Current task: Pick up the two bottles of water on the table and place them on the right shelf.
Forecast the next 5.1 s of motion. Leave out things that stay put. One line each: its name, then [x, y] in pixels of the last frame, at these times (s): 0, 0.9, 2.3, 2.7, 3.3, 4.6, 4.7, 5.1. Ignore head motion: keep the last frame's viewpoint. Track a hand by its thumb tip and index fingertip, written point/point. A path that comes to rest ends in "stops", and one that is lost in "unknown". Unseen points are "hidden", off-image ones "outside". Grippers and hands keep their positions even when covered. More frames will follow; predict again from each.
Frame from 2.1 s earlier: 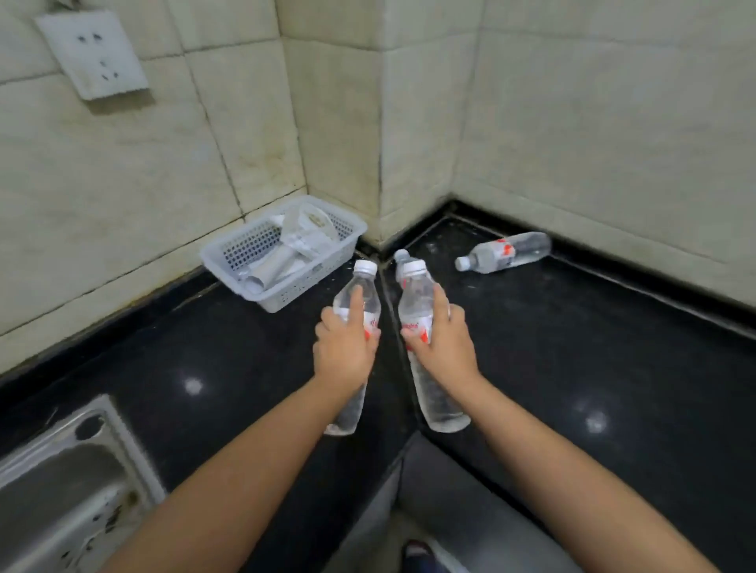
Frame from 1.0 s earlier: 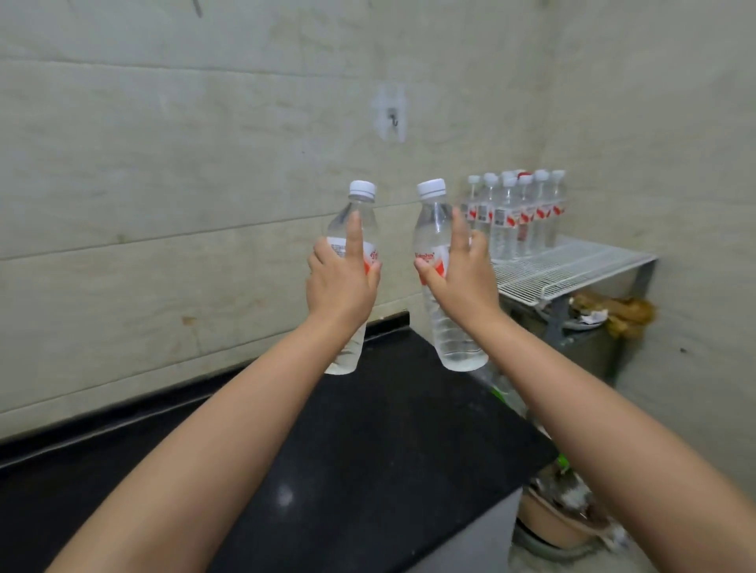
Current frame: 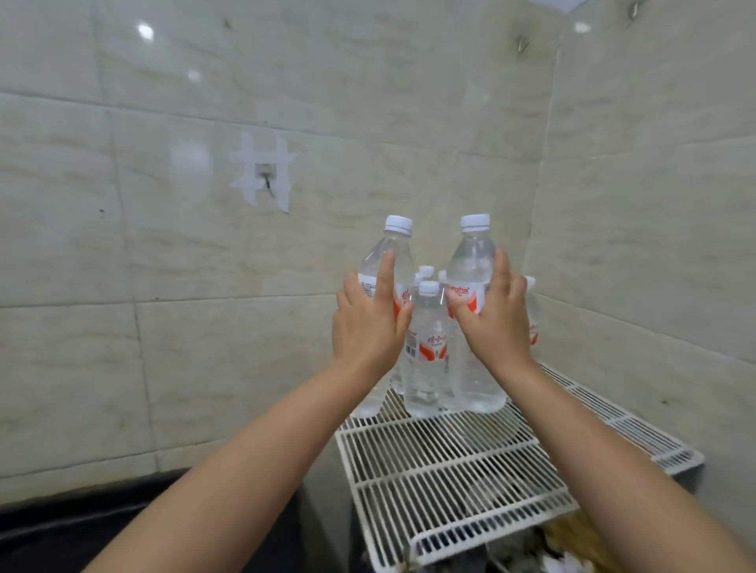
clear water bottle with white cap: [382, 317] [446, 369] [438, 367] [452, 368] [455, 367] [464, 363] stops
clear water bottle with white cap: [475, 314] [487, 358] [498, 363] [509, 364] [523, 369] [498, 358] stops
left hand: [411, 294]/[385, 243] [466, 348]/[443, 317] [430, 313]/[418, 291] [434, 317]/[444, 295] [440, 314]/[434, 288] [459, 300]/[438, 286] stops
right hand: [446, 290]/[495, 243] [462, 342]/[494, 310] [473, 306]/[459, 300] [485, 313]/[464, 304] [497, 314]/[475, 307] [475, 301]/[459, 285] [474, 301]/[458, 285] [478, 302]/[465, 279]

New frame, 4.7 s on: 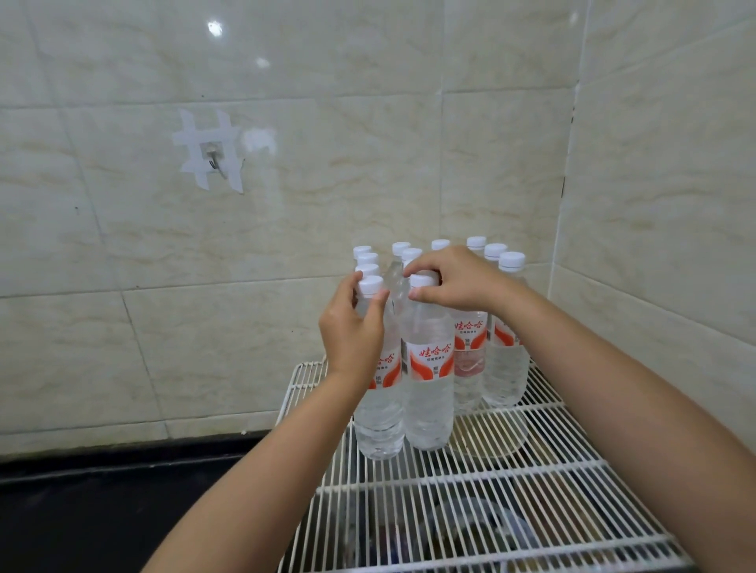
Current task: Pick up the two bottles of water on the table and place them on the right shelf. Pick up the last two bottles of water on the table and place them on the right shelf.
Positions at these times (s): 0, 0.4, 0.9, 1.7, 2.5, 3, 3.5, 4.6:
left hand: [381, 288]/[362, 271] [385, 294]/[365, 268] [267, 356]/[268, 327] unknown
right hand: [407, 289]/[397, 267] [409, 290]/[404, 259] [358, 321]/[363, 299] unknown

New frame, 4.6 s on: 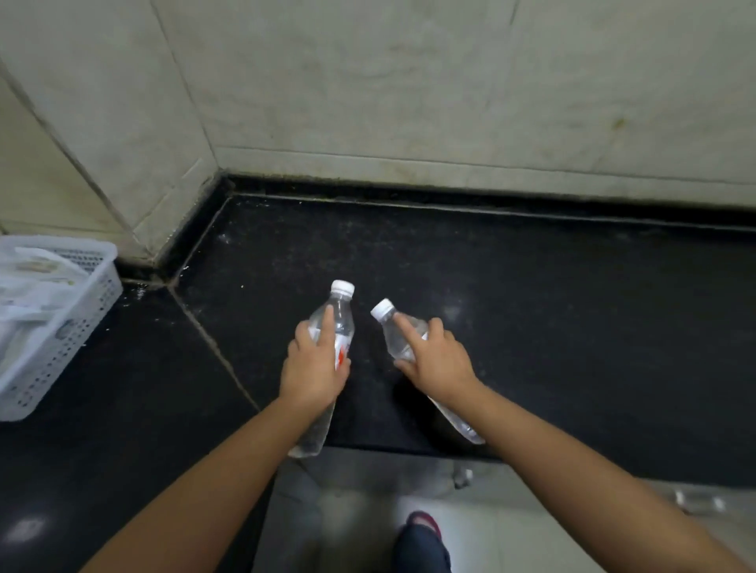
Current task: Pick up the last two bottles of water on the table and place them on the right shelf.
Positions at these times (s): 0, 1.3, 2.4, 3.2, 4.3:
clear water bottle with white cap: [325, 369] outside outside outside outside
clear water bottle with white cap: [428, 371] outside outside outside outside
left hand: [349, 353]/[325, 300] outside outside outside outside
right hand: [393, 356]/[394, 306] outside outside outside outside

